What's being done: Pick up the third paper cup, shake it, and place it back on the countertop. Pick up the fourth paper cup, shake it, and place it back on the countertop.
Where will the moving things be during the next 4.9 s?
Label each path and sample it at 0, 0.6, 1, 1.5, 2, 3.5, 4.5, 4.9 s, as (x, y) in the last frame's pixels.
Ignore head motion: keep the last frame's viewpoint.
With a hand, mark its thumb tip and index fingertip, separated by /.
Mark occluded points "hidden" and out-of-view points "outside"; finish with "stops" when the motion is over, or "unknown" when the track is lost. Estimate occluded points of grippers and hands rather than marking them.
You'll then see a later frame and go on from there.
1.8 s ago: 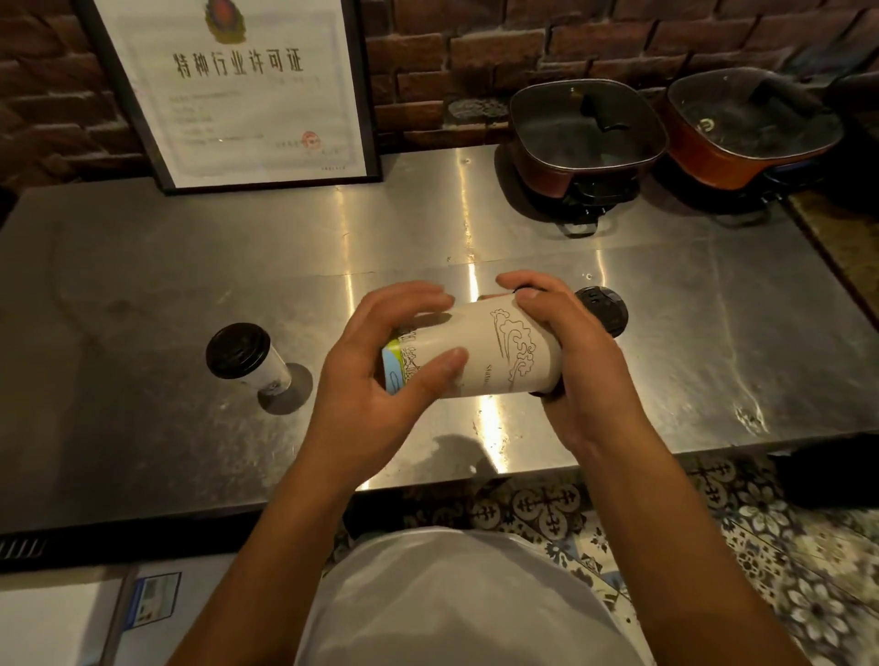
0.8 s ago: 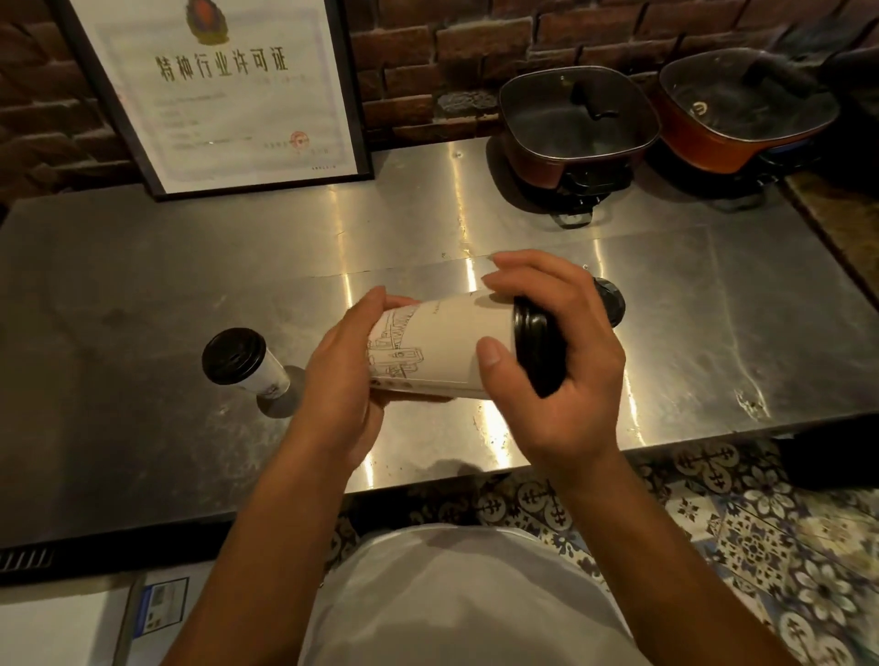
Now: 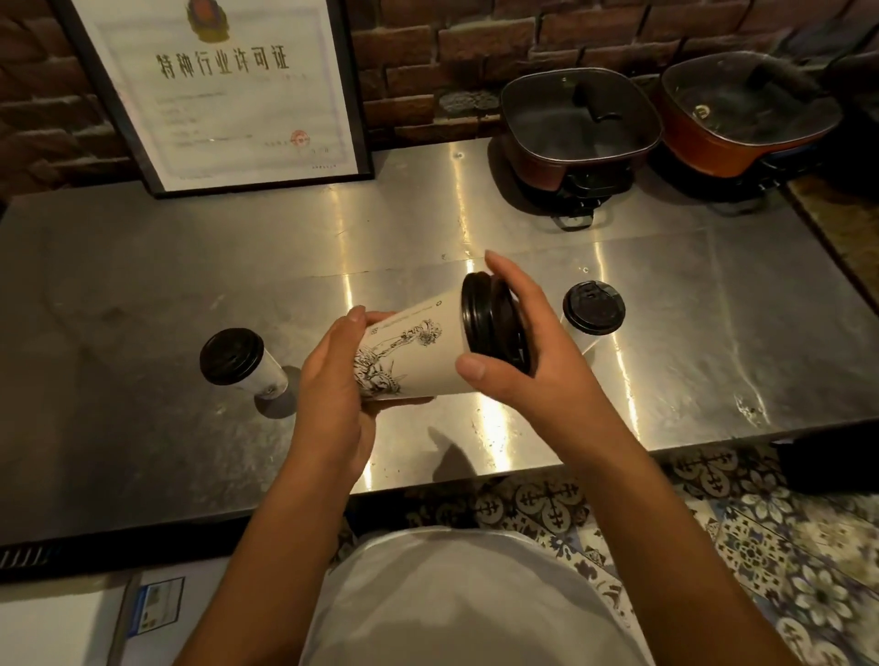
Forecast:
white paper cup with black lid: (437, 343) (386, 332) (374, 340) (376, 350) (375, 350) (361, 360) stops
white paper cup with black lid: (246, 365) (246, 365) (246, 365) (246, 365) (246, 365) (246, 365) (249, 361) (259, 390)
left hand: (358, 312)/(394, 322) (353, 319)/(349, 287) (353, 334)/(356, 306) (357, 343)/(364, 321) (358, 344)/(362, 322) (181, 386)/(170, 364) (208, 355)/(214, 333) (214, 389)/(217, 361)
right hand: (462, 363)/(484, 258) (415, 328)/(427, 259) (406, 343)/(388, 317) (404, 355)/(383, 326) (401, 354)/(382, 326) (300, 311)/(297, 272) (239, 348)/(238, 324) (260, 374)/(247, 350)

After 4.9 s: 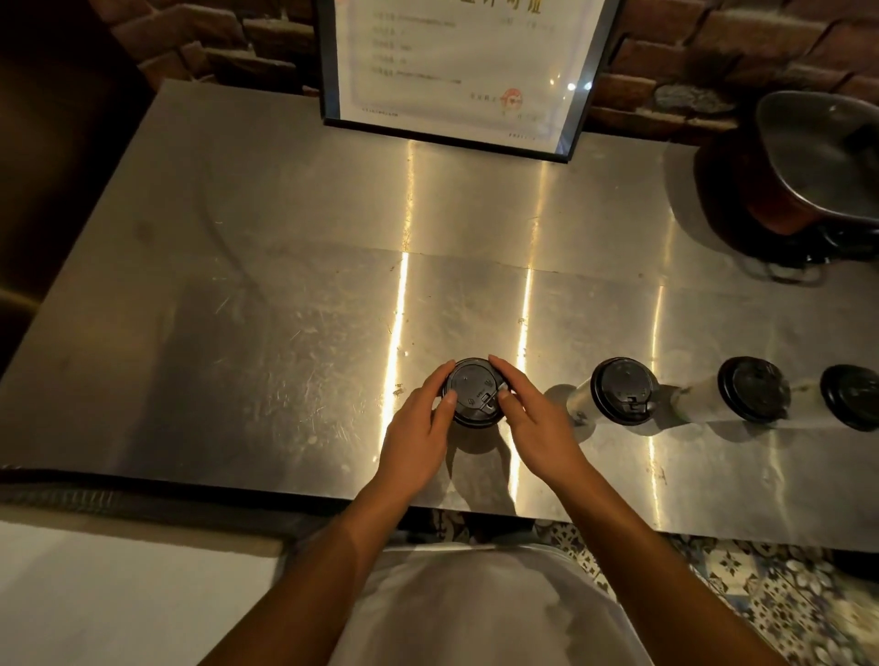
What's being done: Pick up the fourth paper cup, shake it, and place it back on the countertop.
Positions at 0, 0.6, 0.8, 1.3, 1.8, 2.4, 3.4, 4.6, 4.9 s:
white paper cup with black lid: (474, 394) (461, 397) (462, 394) (457, 393) (471, 389) (544, 341) (677, 358) (710, 307) (715, 308)
left hand: (453, 391)/(456, 360) (454, 390)/(454, 359) (452, 387)/(454, 356) (455, 388)/(453, 359) (445, 383)/(455, 366) (513, 319)/(499, 293) (675, 286)/(639, 299) (715, 243)/(662, 242) (716, 260)/(664, 219)
right hand: (503, 387)/(490, 356) (476, 352)/(465, 357) (473, 347)/(463, 363) (462, 368)/(472, 371) (449, 357)/(480, 338) (610, 287)/(583, 283) (788, 349)/(785, 273) (836, 274)/(806, 235) (853, 288)/(812, 231)

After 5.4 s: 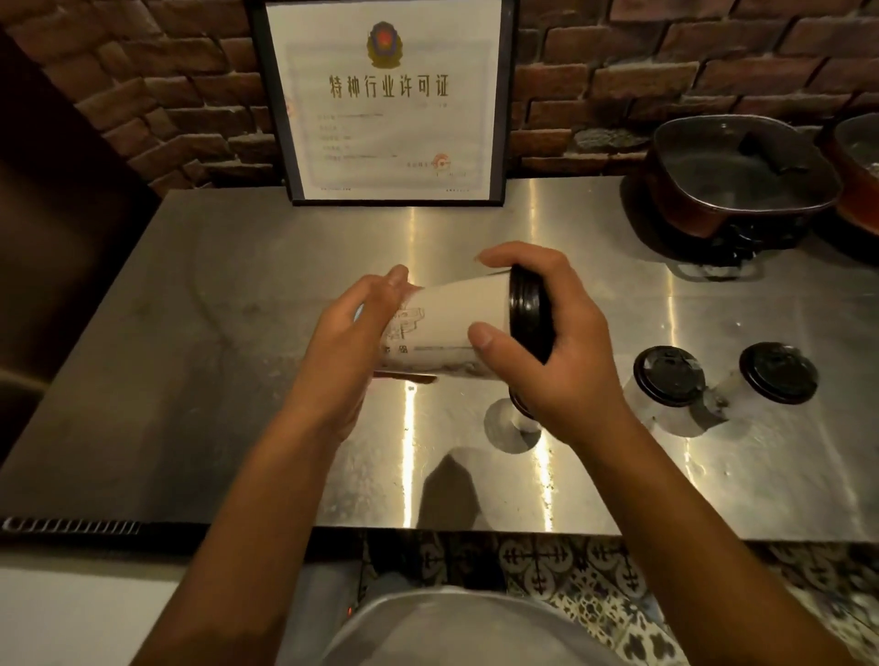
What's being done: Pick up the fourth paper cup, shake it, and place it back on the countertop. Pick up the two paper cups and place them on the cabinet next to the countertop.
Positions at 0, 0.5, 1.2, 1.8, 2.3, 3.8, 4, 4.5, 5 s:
white paper cup with black lid: (522, 412) (522, 412) (522, 412) (522, 412) (522, 412) (522, 412) (522, 412) (523, 383) (523, 382)
white paper cup with black lid: (457, 327) (461, 365) (471, 367) (464, 382) (413, 421) (375, 381) (380, 379) (393, 384) (395, 381)
left hand: (403, 268)/(419, 288) (395, 313)/(420, 339) (412, 332)/(418, 312) (407, 343)/(420, 340) (369, 374)/(391, 392) (361, 374)/(354, 350) (383, 362)/(365, 328) (412, 390)/(402, 358) (415, 388)/(396, 358)
right hand: (478, 328)/(488, 261) (478, 382)/(490, 301) (512, 356)/(510, 296) (486, 394)/(494, 312) (406, 450)/(422, 343) (388, 387)/(385, 357) (440, 356)/(440, 323) (500, 390)/(521, 358) (503, 391)/(515, 365)

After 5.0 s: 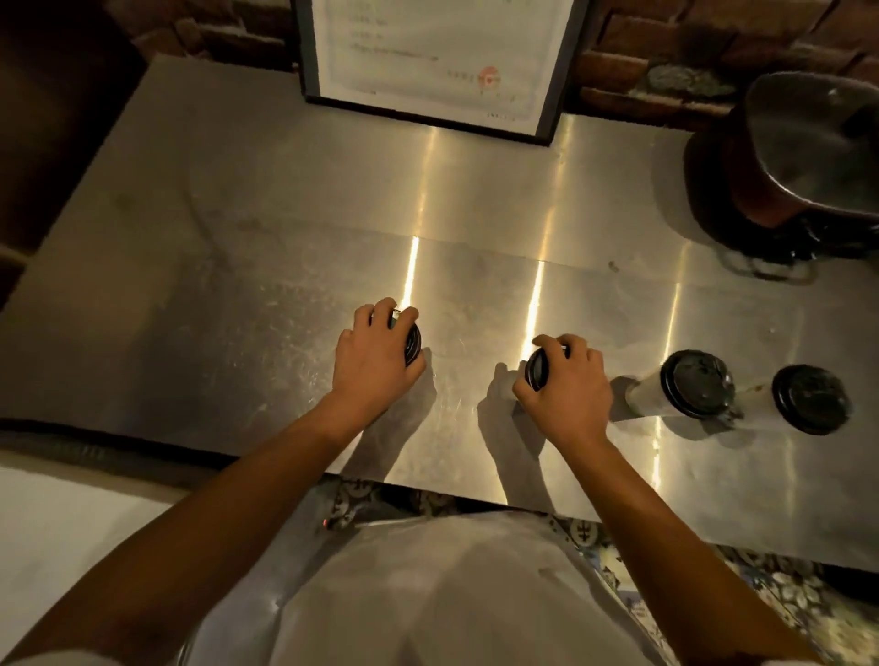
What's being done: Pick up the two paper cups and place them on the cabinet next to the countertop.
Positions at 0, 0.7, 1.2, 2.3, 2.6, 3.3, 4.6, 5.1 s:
white paper cup with black lid: (544, 371) (521, 370) (338, 646) hidden hidden hidden hidden hidden
white paper cup with black lid: (405, 341) (362, 380) outside hidden hidden hidden hidden hidden
left hand: (425, 352)/(409, 315) (387, 376)/(350, 336) outside unknown
right hand: (518, 373)/(536, 345) (495, 382)/(491, 326) outside/(259, 618) unknown

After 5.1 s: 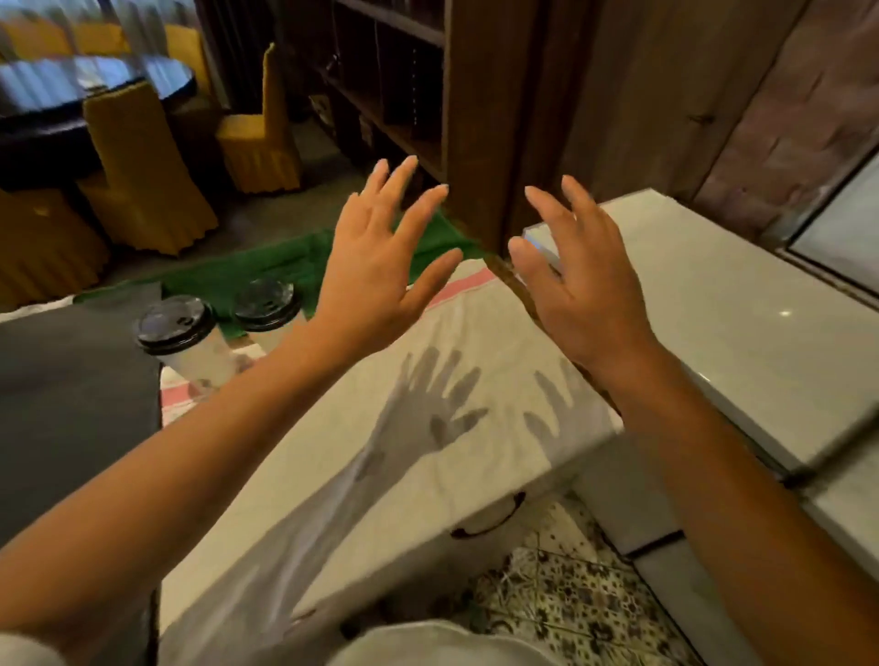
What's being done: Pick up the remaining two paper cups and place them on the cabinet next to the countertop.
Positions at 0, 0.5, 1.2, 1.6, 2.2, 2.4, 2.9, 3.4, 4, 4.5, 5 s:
left hand: (458, 248)/(442, 188) (817, 391)/(816, 302) outside unknown
right hand: (520, 233)/(532, 185) outside unknown

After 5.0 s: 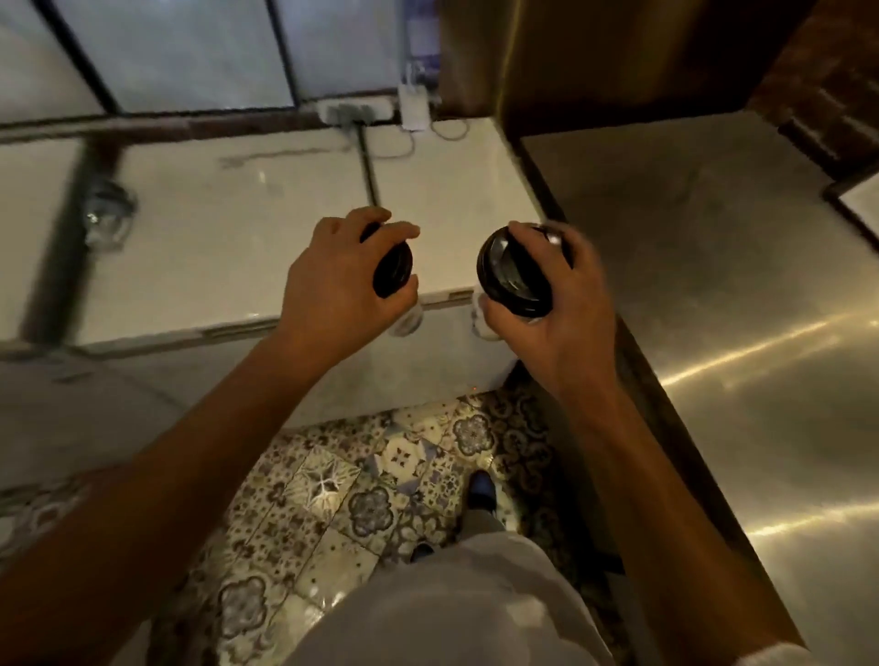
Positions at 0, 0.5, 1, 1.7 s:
white paper cup with black lid: (394, 272) outside outside hidden
white paper cup with black lid: (514, 279) (55, 324) outside outside
left hand: (412, 279)/(410, 225) outside outside unknown
right hand: (485, 299)/(517, 229) (32, 354)/(9, 291) outside outside

